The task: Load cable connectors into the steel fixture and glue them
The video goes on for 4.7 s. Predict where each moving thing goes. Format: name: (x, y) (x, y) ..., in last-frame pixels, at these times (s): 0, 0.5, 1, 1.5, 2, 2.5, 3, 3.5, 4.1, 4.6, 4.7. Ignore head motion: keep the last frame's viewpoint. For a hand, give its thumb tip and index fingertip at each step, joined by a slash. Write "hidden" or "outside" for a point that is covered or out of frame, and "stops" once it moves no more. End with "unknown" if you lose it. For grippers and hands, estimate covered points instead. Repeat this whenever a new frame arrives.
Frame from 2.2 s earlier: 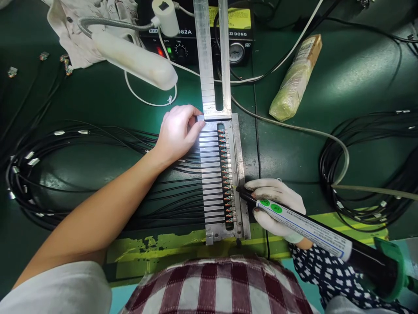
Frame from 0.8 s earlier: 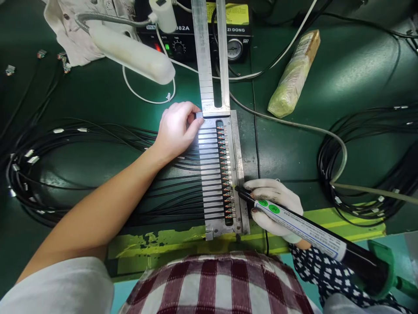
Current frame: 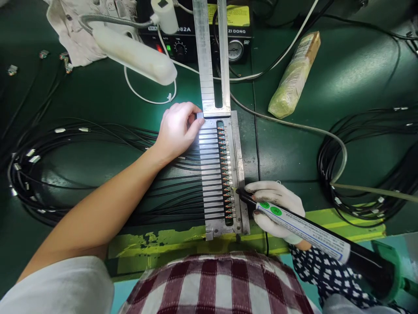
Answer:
glue dispensing syringe: (320, 238) (319, 236) (330, 254) (320, 247) (321, 250) (321, 250) (319, 247) (321, 261) stops
right hand: (252, 210)/(251, 201) (252, 208)/(252, 199) (254, 215)/(257, 205) (251, 218)/(252, 206) (251, 218)/(252, 208) (252, 217)/(252, 207) (251, 215)/(251, 204) (252, 225)/(253, 216) stops

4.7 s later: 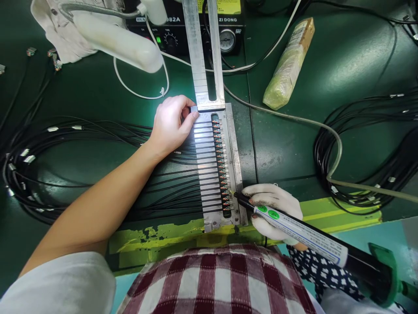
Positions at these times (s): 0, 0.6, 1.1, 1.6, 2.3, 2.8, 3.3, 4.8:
glue dispensing syringe: (317, 242) (315, 239) (320, 259) (316, 253) (317, 253) (328, 266) (318, 263) (319, 262)
right hand: (250, 214)/(249, 205) (248, 212)/(248, 201) (250, 224)/(251, 213) (249, 220)/(249, 210) (250, 221)/(250, 211) (254, 226)/(256, 215) (249, 228)/(250, 216) (250, 226)/(250, 217)

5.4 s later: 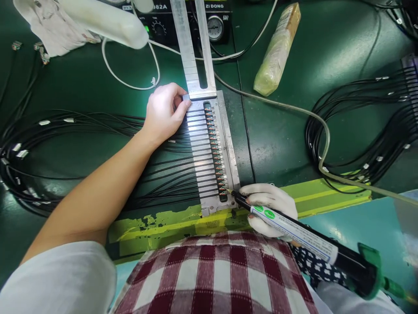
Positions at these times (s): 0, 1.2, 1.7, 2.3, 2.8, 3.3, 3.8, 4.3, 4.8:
glue dispensing syringe: (310, 241) (311, 239) (314, 243) (310, 245) (314, 248) (311, 244) (316, 243) (389, 150) outside
tape-wrapped cardboard sleeve: (278, 50) (278, 50) (278, 50) (278, 50) (278, 50) (278, 50) (278, 50) (278, 50) (291, 59)
left hand: (193, 101)/(187, 100) (193, 102)/(186, 101) (194, 102)/(187, 101) (195, 101)/(186, 101) (195, 101)/(185, 101) (195, 100)/(185, 100) (191, 102)/(185, 101) (215, 92)/(212, 85) (264, 106)/(281, 51)
right hand: (247, 214)/(247, 205) (247, 212)/(247, 204) (249, 216)/(249, 204) (247, 218)/(246, 208) (249, 220)/(248, 211) (248, 217)/(248, 208) (252, 216)/(250, 206) (378, 136)/(342, 133) outside/(409, 109)

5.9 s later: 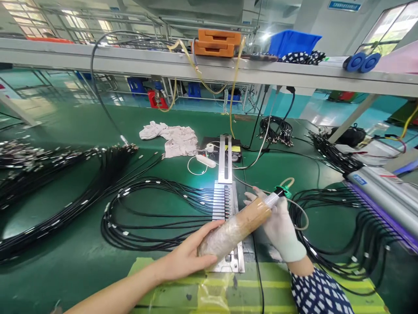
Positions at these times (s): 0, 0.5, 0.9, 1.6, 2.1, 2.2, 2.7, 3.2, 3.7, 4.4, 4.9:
glue dispensing syringe: (271, 200) (271, 147) hidden hidden hidden hidden hidden hidden hidden hidden hidden
tape-wrapped cardboard sleeve: (234, 230) (270, 172) (258, 164) stops
steel fixture with hinged lid: (226, 209) (226, 209) (226, 209) (215, 216) (225, 223) (224, 223) (228, 217) (256, 205) (338, 205) (310, 167) (303, 166)
looped bunch of black cables: (155, 215) (155, 215) (155, 215) (155, 215) (155, 215) (155, 215) (161, 218) (191, 227) (268, 216) (270, 173) (270, 172)
silver UV curing lamp: (391, 197) (391, 197) (391, 197) (391, 197) (391, 197) (391, 197) (391, 197) (391, 197) (391, 197) (391, 197) (401, 193)
left hand: (217, 257)/(224, 222) (208, 216)/(209, 198) (207, 213)/(208, 199) (208, 213)/(207, 198) (201, 268)/(205, 262) (203, 292)/(209, 266) (191, 291)/(205, 253) (104, 236)/(134, 229) (237, 198)/(232, 205) (236, 195)/(234, 194) (236, 194)/(234, 194)
right hand: (277, 198)/(252, 195) (262, 163)/(265, 164) (262, 150)/(259, 150) (240, 140)/(242, 141) (244, 258)/(242, 256) (246, 256)/(243, 246) (250, 232)/(236, 231) (281, 223)/(275, 217) (374, 227)/(369, 224) (322, 176)/(323, 177) (417, 189)/(414, 186)

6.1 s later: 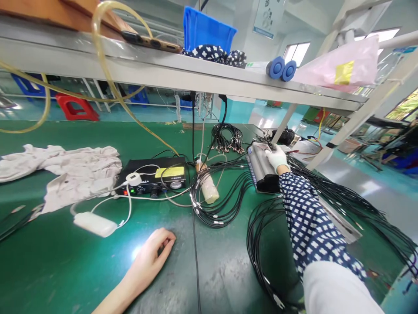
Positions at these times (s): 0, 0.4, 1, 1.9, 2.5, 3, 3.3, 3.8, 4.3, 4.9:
steel fixture with hinged lid: (340, 222) (317, 204) (296, 275) outside outside outside (163, 304) outside stops
looped bunch of black cables: (276, 253) (290, 255) outside outside outside outside outside outside outside outside
left hand: (172, 239)/(172, 244) outside/(259, 280) outside unknown
right hand: (268, 147)/(272, 146) (321, 207)/(333, 207) outside/(325, 276) outside outside (156, 142)/(173, 150) (163, 153)/(176, 156) (167, 215)/(169, 206) (183, 234)/(181, 222) (182, 236)/(181, 223)

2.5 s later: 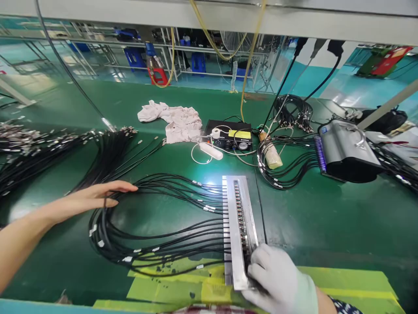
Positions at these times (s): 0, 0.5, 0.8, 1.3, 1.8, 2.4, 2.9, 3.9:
steel fixture with hinged lid: (240, 229) (243, 209) (243, 212) (242, 228) stops
looped bunch of black cables: (157, 223) (163, 221) (166, 221) (166, 221) (167, 234) (164, 233) (157, 226) (154, 214)
left hand: (120, 190)/(130, 186) (139, 193)/(141, 186) unknown
right hand: (246, 286)/(257, 281) (248, 104)/(258, 113) (238, 118)/(247, 123) (244, 165)/(243, 160) (250, 183)/(247, 176) (249, 184)/(247, 176) stops

